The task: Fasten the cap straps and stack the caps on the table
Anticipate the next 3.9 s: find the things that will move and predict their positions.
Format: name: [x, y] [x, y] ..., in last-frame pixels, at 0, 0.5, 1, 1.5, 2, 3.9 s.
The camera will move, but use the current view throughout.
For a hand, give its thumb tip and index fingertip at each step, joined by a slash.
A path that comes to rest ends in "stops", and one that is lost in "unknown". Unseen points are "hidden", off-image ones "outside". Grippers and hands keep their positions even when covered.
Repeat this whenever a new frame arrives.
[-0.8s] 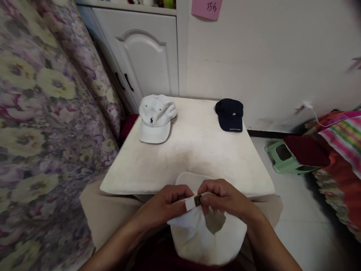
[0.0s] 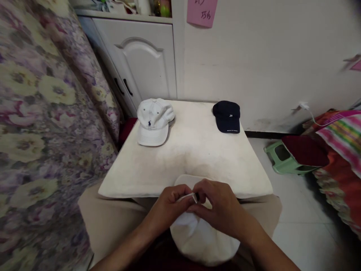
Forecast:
white cap with CK logo: [204, 228] [204, 224] [202, 224] [202, 226] [201, 224] [199, 195]
left hand: [197, 197]/[193, 205] [196, 195]/[194, 201] [192, 199]/[191, 203] [194, 202]/[190, 202] [191, 201]/[188, 204] [175, 159]/[177, 156]
right hand: [191, 205]/[195, 199] [207, 187]/[203, 186] [204, 191]/[200, 189] [197, 205]/[195, 198] [202, 189]/[203, 191] [234, 176]/[219, 176]

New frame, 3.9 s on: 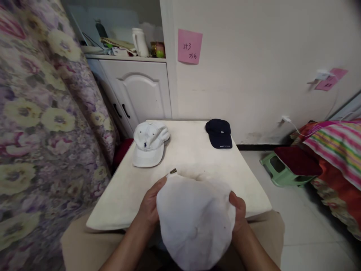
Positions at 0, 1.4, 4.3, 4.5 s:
white cap with CK logo: [196, 218] [190, 188] [146, 139] [146, 139]
left hand: [170, 180]/[173, 178] [174, 218]/[178, 204] unknown
right hand: [228, 194]/[214, 195] [227, 173]/[215, 171] [220, 164]/[220, 161] [224, 153]/[225, 151]

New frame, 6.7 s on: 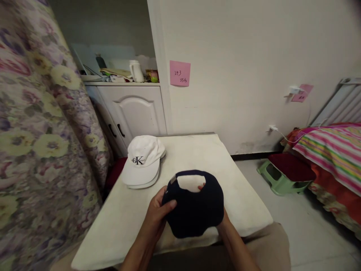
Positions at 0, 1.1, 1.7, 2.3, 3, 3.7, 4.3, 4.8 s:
navy baseball cap: [193, 206] [204, 234] [205, 245] [205, 248] [203, 248] [202, 246] [204, 250] [203, 250]
left hand: [178, 200]/[177, 186] [175, 232]/[175, 227] [195, 229]/[191, 238] [195, 226]/[190, 241] [192, 227]/[190, 239] [191, 233]/[191, 238] [199, 237]/[198, 250] [200, 234]/[194, 243]
right hand: [210, 192]/[206, 186] [230, 207]/[235, 219] [221, 215]/[220, 213] [198, 239]/[202, 231] [201, 236]/[207, 231] [204, 228]/[202, 225] [202, 231]/[202, 228] [201, 233]/[201, 227]

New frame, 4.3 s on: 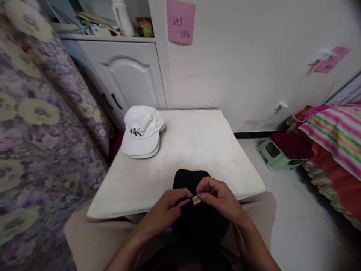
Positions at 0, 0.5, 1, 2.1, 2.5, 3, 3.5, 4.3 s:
navy baseball cap: [199, 213] [198, 213] [197, 214] [194, 213] [195, 211] [195, 208] [196, 207] [197, 203]
left hand: [195, 201]/[193, 210] [195, 198]/[190, 205] [193, 195]/[188, 202] [191, 195]/[188, 206] [189, 195]/[187, 203] [187, 194]/[185, 203] [183, 192]/[190, 206] [180, 205]/[179, 209]
right hand: [198, 196]/[198, 194] [197, 198]/[197, 193] [190, 203]/[190, 192] [195, 196]/[194, 193] [194, 196]/[193, 198] [199, 187]/[204, 192] [211, 176]/[213, 182] [221, 171]/[221, 177]

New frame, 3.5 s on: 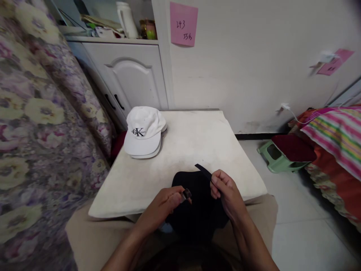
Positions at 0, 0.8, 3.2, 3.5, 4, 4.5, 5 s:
navy baseball cap: [197, 208] [198, 203] [204, 197] [200, 191] [196, 193] [190, 177] [140, 100]
left hand: [184, 192]/[191, 207] [181, 205]/[180, 209] unknown
right hand: [212, 176]/[214, 183] [222, 172]/[222, 177] [231, 169]/[221, 165] [230, 166]/[223, 162] [231, 167]/[228, 163] [225, 169]/[218, 166] [223, 169]/[213, 166]

